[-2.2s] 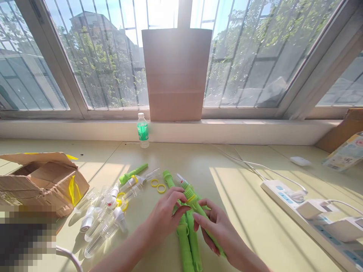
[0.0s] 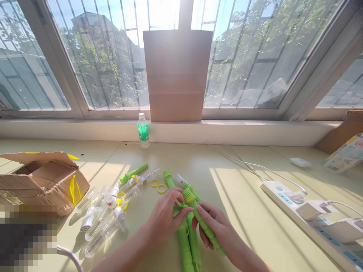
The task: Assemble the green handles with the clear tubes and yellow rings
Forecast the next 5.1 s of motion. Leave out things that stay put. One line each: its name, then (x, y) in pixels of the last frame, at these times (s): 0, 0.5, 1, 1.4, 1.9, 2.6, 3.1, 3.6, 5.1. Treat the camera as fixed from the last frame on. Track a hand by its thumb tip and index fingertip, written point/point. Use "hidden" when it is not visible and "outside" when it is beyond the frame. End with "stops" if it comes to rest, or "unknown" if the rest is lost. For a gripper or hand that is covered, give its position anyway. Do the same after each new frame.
green plastic handle: (203, 222) (203, 222) (212, 212) stops
yellow ring: (190, 198) (191, 197) (204, 186) stops
left hand: (189, 209)/(183, 206) (183, 203)/(185, 203) (177, 196)/(180, 199) (179, 197)/(180, 200) (175, 197)/(179, 199) (176, 198)/(181, 200) (175, 189)/(178, 189) (174, 184)/(175, 186) (177, 187)/(178, 191)
right hand: (196, 205)/(192, 219) (197, 203)/(193, 217) (208, 194)/(205, 207) stops

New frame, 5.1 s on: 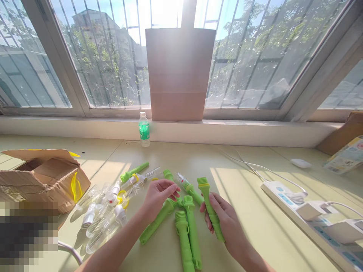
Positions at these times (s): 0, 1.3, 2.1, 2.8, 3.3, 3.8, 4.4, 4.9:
left hand: (177, 186)/(179, 190) (180, 188)/(180, 192) (180, 188)/(182, 193) (169, 176)/(171, 179) (173, 180)/(173, 184) (175, 182)/(174, 185) stops

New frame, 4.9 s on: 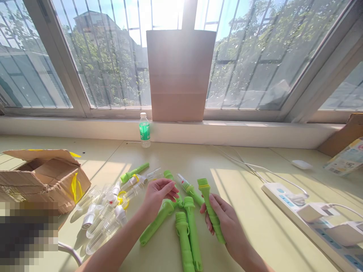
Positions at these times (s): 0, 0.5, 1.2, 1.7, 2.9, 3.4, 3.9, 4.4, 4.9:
green plastic handle: (211, 212) (211, 213) (211, 212) (211, 213) (198, 214) (198, 214) (196, 213) (198, 208) (197, 214)
yellow ring: (204, 187) (204, 187) (204, 187) (203, 187) (190, 203) (190, 204) (189, 205) (190, 201) (190, 206)
white nozzle insert with red dot: (143, 179) (143, 179) (143, 179) hidden (171, 193) (177, 190) (174, 187) (176, 188) (177, 190)
left hand: (176, 183)/(176, 186) (175, 183)/(175, 182) (171, 184)/(169, 190) (146, 182)/(150, 179) (183, 191)/(185, 186) (184, 193)/(186, 183) (183, 190)/(177, 174) (184, 192)/(180, 179) (184, 194)/(181, 179)
right hand: (207, 194)/(206, 209) (208, 195)/(206, 210) (208, 195)/(204, 208) (207, 194)/(204, 208) (194, 214)/(191, 218) (194, 215)/(191, 216) (193, 215)/(190, 214) (196, 212)/(191, 204) (196, 213)/(193, 219)

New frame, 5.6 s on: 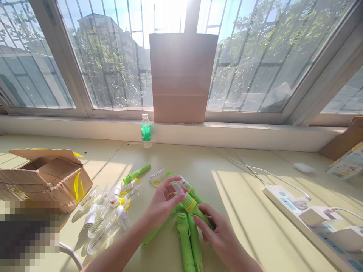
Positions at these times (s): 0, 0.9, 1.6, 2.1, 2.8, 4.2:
white nozzle insert with red dot: (179, 190) (186, 187) (186, 186) (186, 186) (178, 202) (178, 197)
clear plastic tube: (157, 176) (160, 174) (152, 173) (161, 170) (173, 198) (175, 196)
left hand: (186, 195)/(183, 182) (165, 186)/(165, 182) (156, 183)/(155, 184) (157, 176)/(160, 171) (179, 190)/(173, 196) (178, 182)/(177, 187)
right hand: (194, 216)/(192, 215) (201, 212)/(194, 207) (201, 211)/(193, 209) (200, 211)/(194, 208) (196, 221)/(197, 214) (200, 214)/(198, 208)

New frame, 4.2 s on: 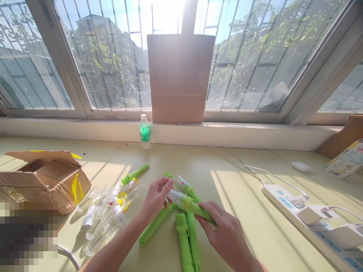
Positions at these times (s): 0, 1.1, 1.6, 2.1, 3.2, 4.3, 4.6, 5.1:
green plastic handle: (200, 212) (198, 227) (197, 214) (199, 219) (197, 213) (196, 224) (195, 227) (201, 217)
yellow ring: (188, 203) (181, 218) (183, 210) (183, 212) (182, 208) (182, 217) (182, 219) (184, 209)
white nozzle insert with red dot: (176, 197) (172, 211) (173, 206) (175, 207) (172, 205) (172, 209) (172, 211) (173, 203)
clear plastic tube: (173, 196) (169, 209) (170, 205) (172, 205) (169, 204) (168, 207) (167, 207) (168, 200)
left hand: (176, 182)/(176, 187) (172, 186)/(167, 203) (171, 177)/(171, 195) (173, 186)/(172, 200) (166, 176)/(170, 194) (158, 187)/(167, 188) (154, 182)/(164, 186) (156, 177)/(164, 184)
right hand: (199, 214)/(197, 208) (191, 227)/(186, 223) (197, 223)/(188, 209) (194, 223)/(188, 219) (200, 219)/(188, 208) unknown

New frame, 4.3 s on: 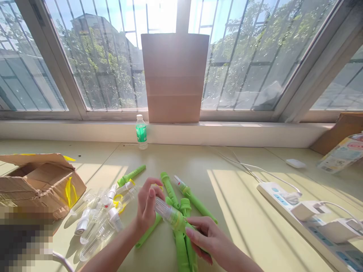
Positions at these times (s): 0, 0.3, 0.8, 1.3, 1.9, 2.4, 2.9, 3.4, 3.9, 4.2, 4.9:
green plastic handle: (189, 225) (188, 229) (194, 219) (204, 193) (205, 197) (203, 200) (203, 204) stops
yellow ring: (177, 218) (177, 220) (179, 210) (191, 181) (194, 188) stops
white nozzle insert with red dot: (168, 211) (167, 212) (168, 204) (184, 174) (186, 182) stops
clear plastic tube: (163, 209) (163, 209) (163, 201) (182, 172) (184, 180) stops
green plastic handle: (189, 245) (189, 245) (189, 245) (189, 245) (189, 245) (189, 245) (189, 245) (189, 245) (185, 236) (189, 238) (186, 225)
left hand: (152, 189)/(162, 189) (149, 183)/(160, 187) (151, 179)/(160, 185) (167, 189)/(167, 192) (163, 188)/(165, 190) (161, 191)/(165, 191) (161, 188)/(165, 186) (160, 187)/(164, 184) (161, 187)/(163, 187) (160, 186)/(163, 186) (158, 185)/(161, 183)

